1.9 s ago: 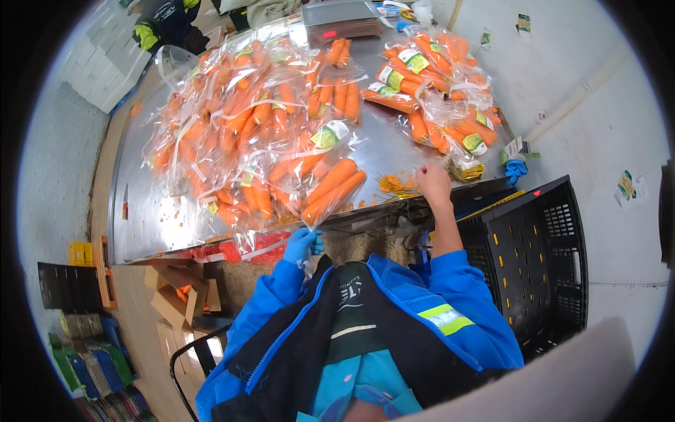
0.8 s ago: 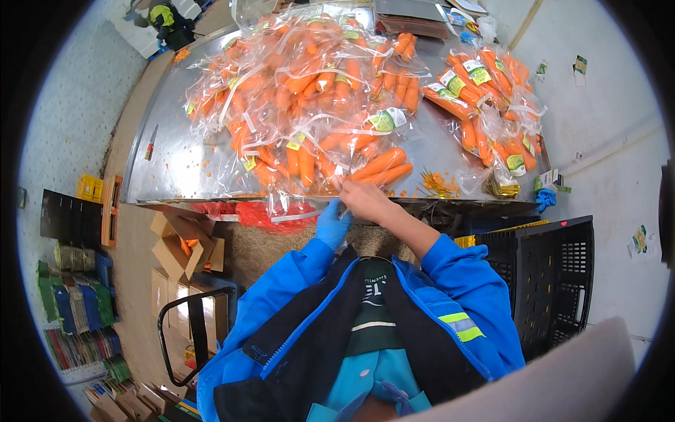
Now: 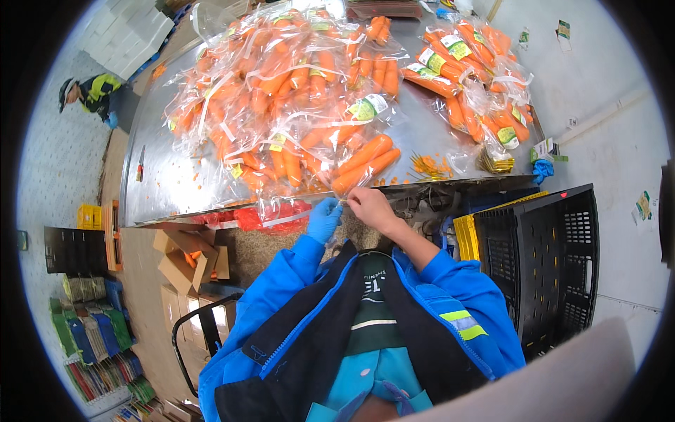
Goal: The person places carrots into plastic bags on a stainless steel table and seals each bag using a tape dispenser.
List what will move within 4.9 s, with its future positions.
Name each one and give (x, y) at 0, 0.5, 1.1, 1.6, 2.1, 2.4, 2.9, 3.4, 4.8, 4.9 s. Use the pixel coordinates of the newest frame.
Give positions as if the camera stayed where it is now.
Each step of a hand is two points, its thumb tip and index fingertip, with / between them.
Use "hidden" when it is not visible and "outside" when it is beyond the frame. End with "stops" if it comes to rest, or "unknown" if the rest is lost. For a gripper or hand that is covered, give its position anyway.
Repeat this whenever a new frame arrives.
clear bag of carrots: (365, 165) (367, 163) (365, 165) (370, 166) (374, 164) (374, 165) (373, 166) (428, 123) (522, 117) (522, 117)
clear bag of carrots: (379, 31) (379, 31) (379, 31) (379, 31) (379, 31) (379, 31) (379, 31) (379, 31) (376, 68) (382, 77)
gold twist tie: (343, 202) (344, 205) (344, 205) (354, 211) (365, 213) (360, 203) (359, 199) hidden hidden hidden
left hand: (341, 205)/(341, 204) (342, 205)/(342, 206) (339, 202)/(337, 201) (344, 195)/(341, 204) (354, 193)/(351, 198) (357, 197)/(355, 200) (355, 191)/(355, 197) (414, 177)/(419, 176) (372, 72)/(391, 71) (378, 84)/(398, 86)
right hand: (350, 203)/(354, 202) (348, 204)/(349, 206) (352, 203)/(353, 203) (354, 213)/(358, 212) (370, 208)/(369, 214) (362, 208)/(366, 206) (363, 206)/(366, 202) (434, 139)/(423, 134) (417, 127)/(406, 132) (429, 121)/(410, 126)

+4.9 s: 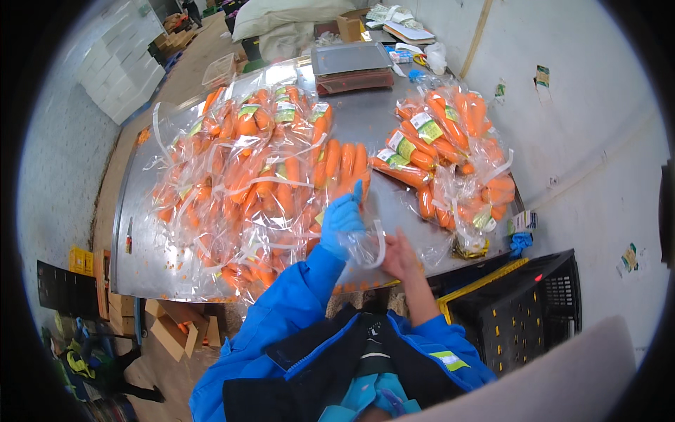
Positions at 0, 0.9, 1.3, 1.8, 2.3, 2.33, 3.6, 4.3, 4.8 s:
clear bag of carrots: (346, 174) (370, 255) (347, 246) (337, 266) (337, 266) (338, 266) (337, 265) (339, 271) (339, 275)
gold twist tie: hidden hidden hidden hidden hidden hidden (309, 296) (320, 306) (326, 306)
left hand: (338, 195)/(357, 199) (341, 278)/(332, 243) (336, 272)/(347, 276) (316, 298)/(326, 295) (311, 298)/(317, 298) (311, 298)/(317, 298) (310, 298)/(308, 289) (316, 300)/(317, 294) (320, 296)/(320, 301)
right hand: (392, 228)/(374, 235) (382, 252)/(366, 251) (389, 267)/(388, 264) (398, 270)/(397, 268) (400, 266)/(402, 265) (400, 266)/(402, 265) (314, 297)/(318, 295) (325, 308)/(323, 312) (329, 314)/(335, 311)

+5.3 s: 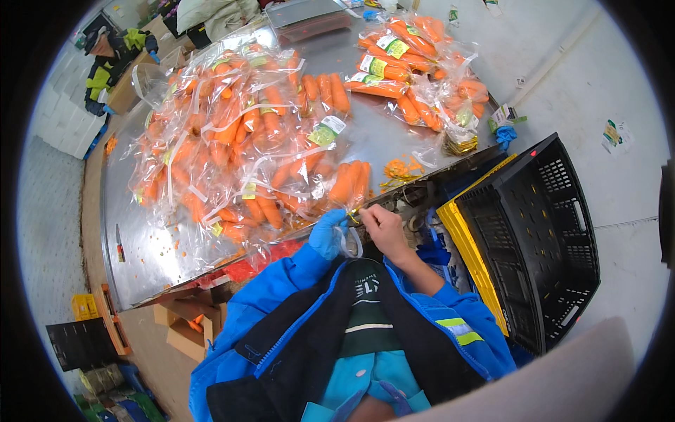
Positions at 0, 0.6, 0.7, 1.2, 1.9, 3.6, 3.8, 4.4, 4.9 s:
clear bag of carrots: (350, 185) (355, 181) (359, 179) (421, 126) (485, 131) stops
clear bag of carrots: (310, 93) (310, 93) (310, 93) (310, 93) (310, 93) (356, 147) (369, 166) (357, 165) (337, 179)
left hand: (337, 209)/(343, 212) (348, 205)/(354, 206) (355, 205)/(360, 206) (388, 183)/(397, 180) (334, 143)/(337, 122) (352, 184)/(371, 182) (343, 215)/(357, 218) (336, 188)/(344, 191) (323, 217)/(337, 214)
right hand: (362, 215)/(363, 217) (361, 212)/(365, 209) (366, 204)/(370, 204) (428, 143)/(423, 136) (462, 117)/(454, 118) (372, 152)/(332, 157) (372, 164)/(362, 159) (390, 149)/(385, 156) (401, 173)/(401, 172)

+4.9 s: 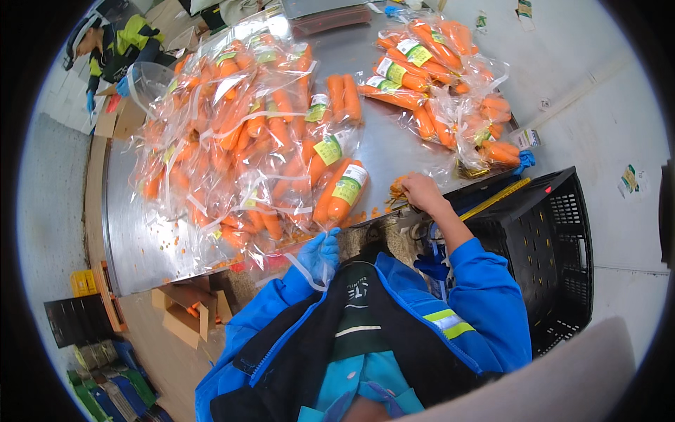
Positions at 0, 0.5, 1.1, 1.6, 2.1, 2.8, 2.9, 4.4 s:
clear bag of carrots: (341, 193) (339, 203) (336, 202) (337, 203) (336, 201) (345, 205) (345, 206) (362, 203)
gold twist tie: hidden hidden (374, 180) (407, 182) (383, 207) (342, 248) (340, 246) (367, 243)
left hand: (322, 232)/(337, 230) (322, 242)/(333, 243) (318, 241)/(323, 242) (317, 242)/(324, 243) (325, 241)/(325, 243) (336, 245)/(340, 245) (336, 245)/(340, 244) (358, 236)/(357, 238)
right hand: (408, 190)/(408, 189) (409, 185)/(405, 181) (388, 178)/(389, 176) (416, 182)/(417, 179) (341, 214)/(343, 212) (344, 246)/(347, 248) (345, 246)/(347, 248) (371, 241)/(370, 248)

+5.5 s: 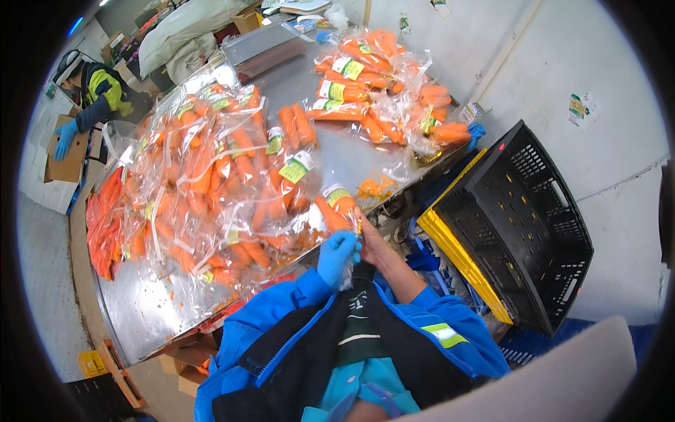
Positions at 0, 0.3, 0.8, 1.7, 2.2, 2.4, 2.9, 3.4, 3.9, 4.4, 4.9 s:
clear bag of carrots: (339, 209) (411, 130) (439, 120) stops
clear bag of carrots: (290, 178) (290, 178) (293, 181) (307, 191) (310, 199) (306, 188) (309, 162) (310, 189) (334, 209) (334, 197) (315, 197)
left hand: (350, 236)/(353, 237) (364, 202)/(366, 193) (297, 197)/(289, 176) (277, 231)/(274, 222) (280, 211)/(273, 202) (282, 202)/(281, 204) (273, 101)/(279, 97) (294, 163)/(307, 161) (312, 198)/(329, 191) (307, 231)/(308, 231) (320, 225)/(332, 235)
right hand: (358, 211)/(339, 219) (420, 142)/(404, 136) (325, 155)/(325, 163) (345, 159)/(337, 162) (296, 212)/(292, 220) (309, 187)/(295, 201) (322, 112)/(317, 120) (309, 169)/(305, 178) (347, 215)/(324, 239) (342, 186)/(333, 189) (377, 192)/(380, 191)

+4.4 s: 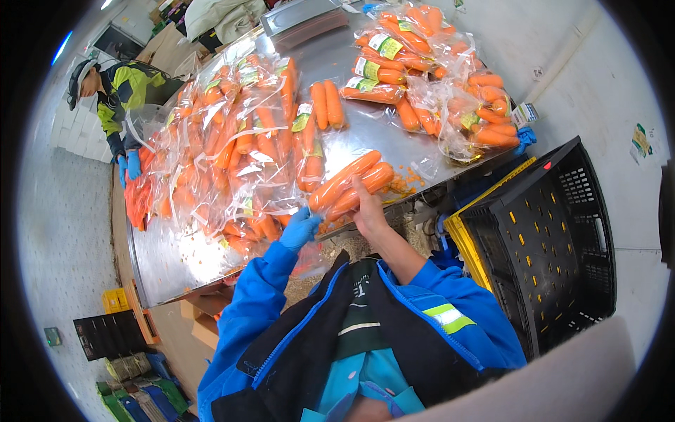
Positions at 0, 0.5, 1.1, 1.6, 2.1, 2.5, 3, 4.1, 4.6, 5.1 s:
clear bag of carrots: (351, 186) (331, 184) (332, 206) (333, 205) (330, 205) (330, 205) (334, 203) (342, 207) (349, 206) (354, 207)
gold twist tie: hidden hidden hidden (380, 175) (321, 243) (322, 241) (323, 244) (342, 247) (356, 246) (364, 248)
left hand: (319, 216)/(322, 215) (332, 214)/(343, 225) (329, 245)/(338, 245) (328, 248)/(330, 244) (324, 253)/(305, 232) (323, 250)/(308, 232) (323, 250)/(320, 239) (333, 237)/(338, 240) (349, 232)/(350, 235) (358, 234)/(362, 235)
right hand: (359, 177)/(352, 178) (401, 185)/(407, 185) (404, 180)/(405, 181) (388, 183)/(388, 184) (330, 243)/(335, 250) (333, 243)/(340, 250) (333, 248)/(338, 253) (348, 252)/(345, 258) (362, 249)/(365, 247) (368, 251)/(371, 248)

